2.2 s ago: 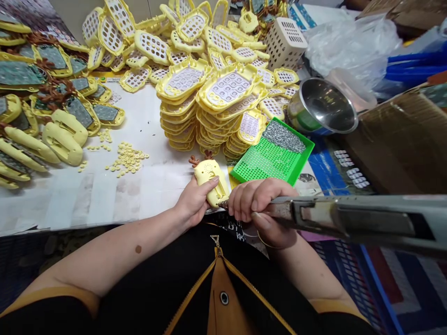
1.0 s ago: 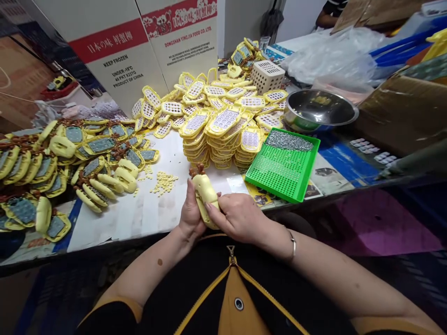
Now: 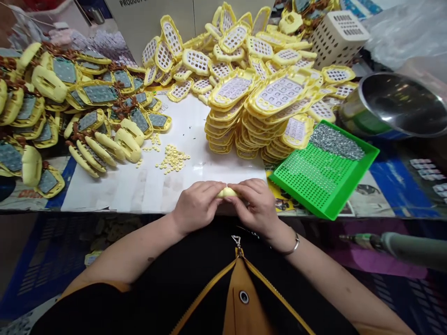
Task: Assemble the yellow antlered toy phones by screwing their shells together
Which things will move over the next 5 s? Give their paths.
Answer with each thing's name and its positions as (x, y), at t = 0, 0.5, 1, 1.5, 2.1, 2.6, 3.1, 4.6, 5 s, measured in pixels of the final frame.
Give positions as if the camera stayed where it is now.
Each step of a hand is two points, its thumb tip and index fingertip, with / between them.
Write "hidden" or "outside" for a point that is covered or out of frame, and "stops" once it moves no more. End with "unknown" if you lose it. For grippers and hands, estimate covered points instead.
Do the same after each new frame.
yellow antlered toy phone: (227, 193) (224, 197) (22, 239) hidden hidden hidden hidden hidden hidden
yellow antlered back shell with circuit board: (83, 162) (83, 162) (83, 162) (77, 166) (41, 156) (178, 194) (207, 218) (229, 180) (233, 182)
yellow front shell with keypad: (231, 89) (231, 89) (231, 89) (231, 89) (234, 91) (216, 163) (251, 198) (238, 181) (243, 187)
left hand: (223, 200)/(233, 190) (217, 199)/(222, 192) (42, 176)/(15, 157) (78, 152)/(76, 154) outside/(33, 131) (158, 199)/(193, 182) (190, 221)/(227, 214) (240, 192)/(230, 159) (242, 199)/(234, 161)
right hand: (229, 197)/(227, 192) (232, 195)/(229, 186) (213, 203)/(213, 203) (223, 141)/(212, 135) (236, 110)/(233, 121) (227, 202)/(218, 196) (294, 218)/(232, 176) (230, 206)/(226, 163) (232, 210)/(225, 175)

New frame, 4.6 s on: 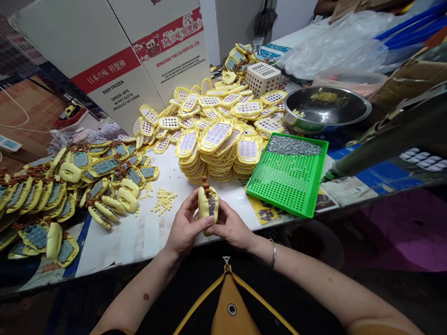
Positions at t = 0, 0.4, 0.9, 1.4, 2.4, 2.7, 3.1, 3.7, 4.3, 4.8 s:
yellow antlered back shell with circuit board: (203, 208) (208, 209) (208, 213) (212, 212) (211, 215) (213, 209) (217, 212) stops
yellow front shell with keypad: (213, 207) (218, 211) (211, 224) hidden hidden (213, 204) (219, 206) (217, 210) (216, 207) (218, 210)
left hand: (211, 217)/(201, 190) (216, 222)/(207, 190) (205, 213)/(205, 198) (201, 206)/(202, 196) (220, 221)/(223, 210) (222, 217)/(224, 205) (220, 214)/(224, 202) (217, 215)/(222, 205) (212, 216)/(217, 205) (209, 217)/(210, 209)
right hand: (204, 232)/(203, 193) (208, 235)/(203, 204) (212, 226)/(207, 214) (218, 210)/(210, 206) (214, 213)/(212, 211) (219, 203)/(220, 205) (218, 209)/(222, 202) (216, 213)/(219, 206) (216, 213)/(222, 207) (218, 214)/(225, 209)

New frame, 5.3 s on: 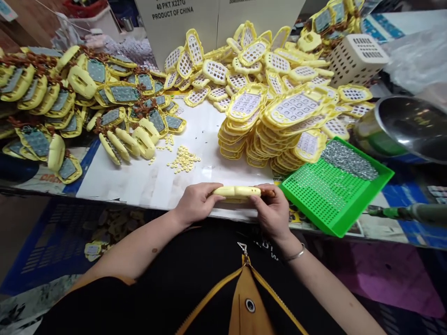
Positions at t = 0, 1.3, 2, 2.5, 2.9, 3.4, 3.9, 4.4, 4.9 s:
grey electric screwdriver: (423, 215) (423, 215) outside outside outside outside outside outside outside
yellow antlered back shell with circuit board: (237, 193) (264, 199) (271, 199) (271, 198) (266, 204) (266, 205) (264, 207) stops
left hand: (221, 195)/(225, 189) (274, 193)/(272, 190) (286, 192)/(279, 188) (287, 191)/(280, 190) (279, 197)/(274, 189) (284, 202)/(278, 192) (282, 205)/(278, 195) (281, 200)/(275, 192) (277, 197)/(272, 189)

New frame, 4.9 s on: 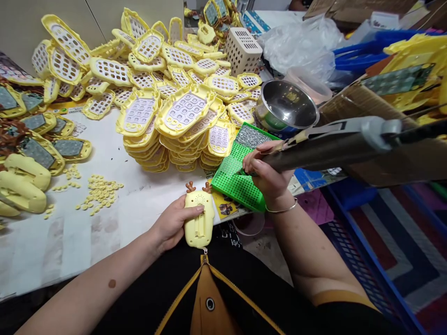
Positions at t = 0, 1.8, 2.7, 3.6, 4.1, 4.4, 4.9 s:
grey electric screwdriver: (328, 146) (303, 206) (306, 148) (342, 234) (316, 236) (325, 237) (315, 146)
yellow antlered back shell with circuit board: (198, 218) hidden (193, 204) stops
right hand: (253, 162)/(259, 150) (206, 232)/(213, 216) (244, 167)/(248, 154) (236, 241)/(245, 229) (216, 239)/(225, 237) (229, 244)/(238, 239) (247, 166)/(251, 152)

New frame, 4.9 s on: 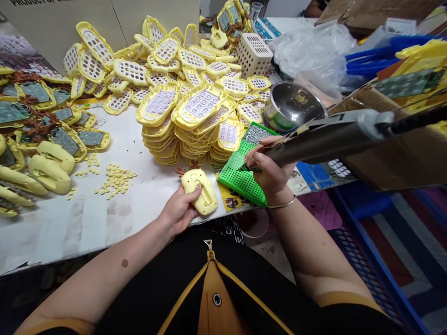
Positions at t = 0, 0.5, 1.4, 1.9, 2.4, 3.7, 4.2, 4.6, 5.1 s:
grey electric screwdriver: (321, 140) (324, 144) (308, 226) (358, 225) (323, 174) stops
yellow antlered back shell with circuit board: (199, 192) (199, 192) (198, 192) (194, 194) (168, 214) (156, 204) hidden hidden hidden
yellow antlered back shell with circuit board: (7, 208) (7, 208) (7, 208) (7, 208) (7, 208) (7, 208) (7, 208) outside outside
yellow front shell with keypad: (159, 103) (159, 103) (159, 103) (159, 103) (159, 103) (159, 103) (159, 103) (159, 103) (152, 113)
left hand: (204, 188)/(199, 178) (203, 188)/(199, 178) (204, 188)/(199, 176) (190, 184)/(193, 182) (141, 191)/(164, 192) (153, 214)/(148, 197) unknown
right hand: (255, 156)/(260, 144) (255, 158)/(261, 148) (202, 232)/(213, 228) (274, 255)/(290, 220) unknown

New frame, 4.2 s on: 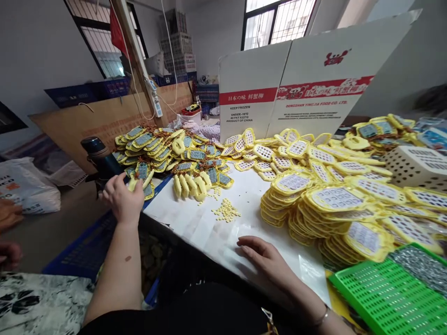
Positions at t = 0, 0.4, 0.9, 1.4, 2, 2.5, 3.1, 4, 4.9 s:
yellow antlered back shell with circuit board: (177, 187) (171, 183) (163, 177) (221, 204) (237, 256) (246, 229) (254, 237) (253, 240) (256, 245)
yellow front shell with keypad: (293, 182) (293, 182) (290, 178) (282, 197) (301, 272) (283, 245) (282, 249) (281, 250) (273, 258)
right hand: (241, 246)/(237, 241) (268, 220)/(261, 216) (293, 191)/(286, 186) (286, 224)/(268, 213) (333, 302)/(284, 237) (285, 259)/(276, 231) (284, 266)/(274, 226) (272, 268)/(275, 225) (284, 256)/(277, 246)

